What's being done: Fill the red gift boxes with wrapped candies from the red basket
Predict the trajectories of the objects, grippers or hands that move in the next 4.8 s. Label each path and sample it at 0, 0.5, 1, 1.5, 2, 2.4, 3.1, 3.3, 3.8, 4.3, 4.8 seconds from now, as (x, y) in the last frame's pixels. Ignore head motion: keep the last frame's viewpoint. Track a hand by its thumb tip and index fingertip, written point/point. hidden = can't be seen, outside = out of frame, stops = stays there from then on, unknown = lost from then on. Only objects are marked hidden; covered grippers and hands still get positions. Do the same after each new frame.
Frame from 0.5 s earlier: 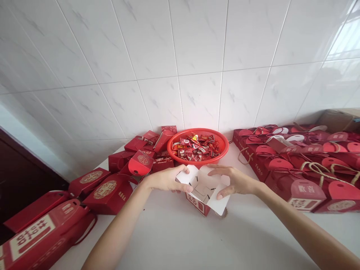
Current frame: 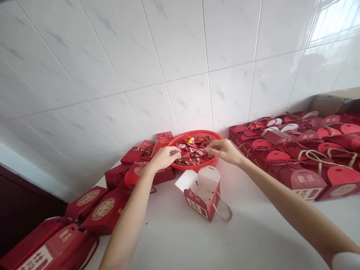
handful of red wrapped candies: hidden hidden hidden hidden hidden hidden (195, 144) (200, 139) (207, 135) (212, 133) (215, 132)
left hand: (182, 155)/(182, 156) (192, 166)/(191, 157) (189, 140)/(190, 143) (187, 142)/(189, 141) (184, 144)/(187, 142) (190, 147)/(191, 148) (194, 136)/(197, 136) (193, 133)/(198, 135) (185, 146)/(187, 145) unknown
right hand: (204, 150)/(206, 154) (197, 146)/(197, 147) (192, 148)/(195, 148) (196, 139)/(200, 143) (199, 134)/(201, 138) (201, 135)/(202, 136) (193, 143)/(196, 142) (198, 138)/(202, 138) (205, 136)/(211, 137) (211, 133)/(216, 136) (214, 133)/(219, 136)

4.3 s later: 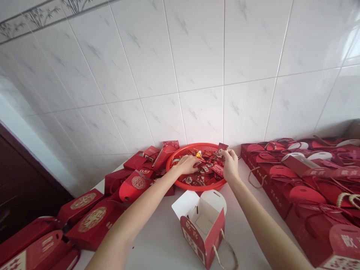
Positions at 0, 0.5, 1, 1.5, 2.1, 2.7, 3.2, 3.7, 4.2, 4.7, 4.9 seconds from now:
handful of red wrapped candies: (222, 151) (226, 150) (226, 150) (215, 155) (221, 153) (223, 153) (224, 153) (224, 153) (223, 153) (228, 153) (227, 153)
right hand: (221, 151)/(226, 155) (225, 151)/(230, 154) (224, 150)/(229, 154) (212, 151)/(214, 152) (220, 150)/(224, 150) (223, 150)/(224, 151) (224, 149)/(226, 151) (224, 149)/(226, 151) (223, 148)/(224, 151) (231, 149)/(231, 152) (230, 149)/(231, 153)

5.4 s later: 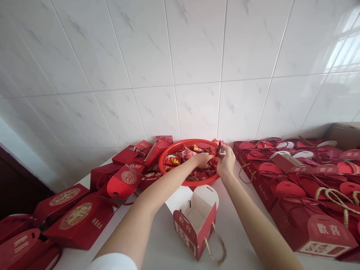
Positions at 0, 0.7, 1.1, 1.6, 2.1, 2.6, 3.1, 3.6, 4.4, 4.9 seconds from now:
red gift box with tan rope handles: (195, 222) (195, 222) (195, 222) (195, 222) (195, 222) (194, 232) (194, 232) (192, 231) (196, 238) (198, 237)
handful of red wrapped candies: (220, 149) (221, 150) (220, 150) (218, 149) (214, 150) (192, 200) (190, 237) (190, 237) hidden hidden
left hand: (210, 167)/(211, 162) (204, 168)/(209, 168) (203, 168)/(209, 171) (204, 151)/(205, 154) (186, 184)/(195, 176) (180, 234)/(191, 206) (177, 235)/(191, 206) (181, 234)/(192, 202) (194, 240)/(195, 216) (201, 242)/(200, 217)
right hand: (222, 146)/(224, 150) (223, 146)/(224, 147) (222, 146)/(223, 148) (220, 145)/(220, 147) (212, 145)/(214, 148) (190, 207)/(187, 211) (185, 209)/(179, 219) (201, 219)/(196, 212) (206, 226)/(196, 205) (212, 217)/(209, 210)

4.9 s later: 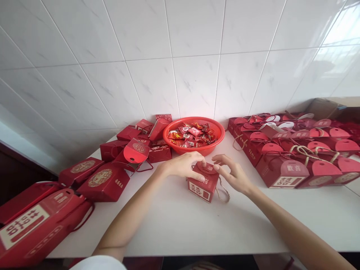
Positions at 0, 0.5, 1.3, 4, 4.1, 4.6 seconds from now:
red gift box with tan rope handles: (203, 182) (206, 179) (220, 168) hidden hidden hidden
red gift box with gold emblem and red cords: (134, 153) (134, 153) (134, 153) (173, 171) (187, 177) (190, 169)
left hand: (207, 181)/(204, 169) (211, 177)/(204, 167) (236, 147)/(236, 134) (169, 141)/(162, 151) (185, 143)/(178, 154) (190, 151)/(196, 156)
right hand: (214, 166)/(210, 165) (225, 171)/(230, 177) unknown

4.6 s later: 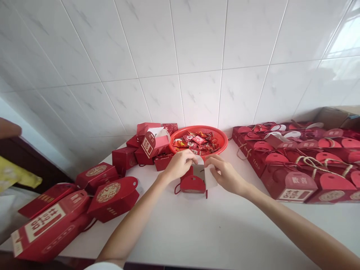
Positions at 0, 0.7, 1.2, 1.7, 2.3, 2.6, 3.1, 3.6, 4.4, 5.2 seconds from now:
red gift box with gold emblem and red cords: (193, 177) (191, 185) (197, 186) (200, 183) stops
handful of red and white wrapped candies: hidden hidden hidden hidden hidden hidden (208, 131) (213, 129) (210, 133) (221, 133)
left hand: (193, 159)/(198, 164) (198, 175)/(192, 174) (184, 188)/(192, 166) (191, 179)/(194, 176) (199, 146)/(205, 143) (201, 152)/(205, 151) (204, 132)/(207, 130) (199, 156)/(203, 153) (203, 139)/(205, 138) (213, 148)/(213, 146)
right hand: (214, 168)/(205, 168) (212, 174)/(199, 180) (203, 179)/(201, 174) (214, 184)/(204, 194) (213, 140)/(210, 140) (208, 134)/(207, 134) (204, 132)/(205, 131) (210, 131)/(212, 130) (208, 130)/(210, 132) (220, 126)/(223, 128)

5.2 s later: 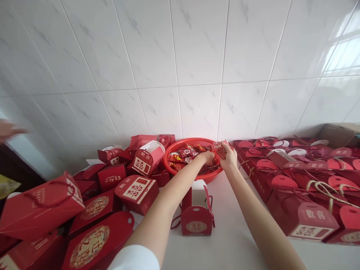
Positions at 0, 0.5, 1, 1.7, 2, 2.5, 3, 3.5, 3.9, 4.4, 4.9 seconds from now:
handful of red and white wrapped candies: (222, 149) (223, 149) (222, 147) (225, 147) (224, 147) (224, 147) (223, 148) (224, 149) (223, 148) (218, 148) (199, 172)
left hand: (213, 164)/(213, 162) (212, 151)/(213, 150) (213, 144)/(217, 141) (204, 160)/(210, 159) (200, 148)/(205, 145) (202, 156)/(207, 154) (204, 169)/(209, 168) (199, 161)/(206, 159) (201, 160)/(205, 157) (195, 150)/(192, 145) (194, 193)/(190, 189)
right hand: (221, 142)/(224, 144) (223, 142)/(225, 143) (223, 141)/(224, 140) (226, 142)/(229, 141) (225, 141)/(228, 141) (225, 142)/(228, 141) (224, 141)/(227, 141) (224, 141)/(226, 141) (222, 142)/(225, 140) (210, 144)/(210, 142) (201, 173)/(197, 165)

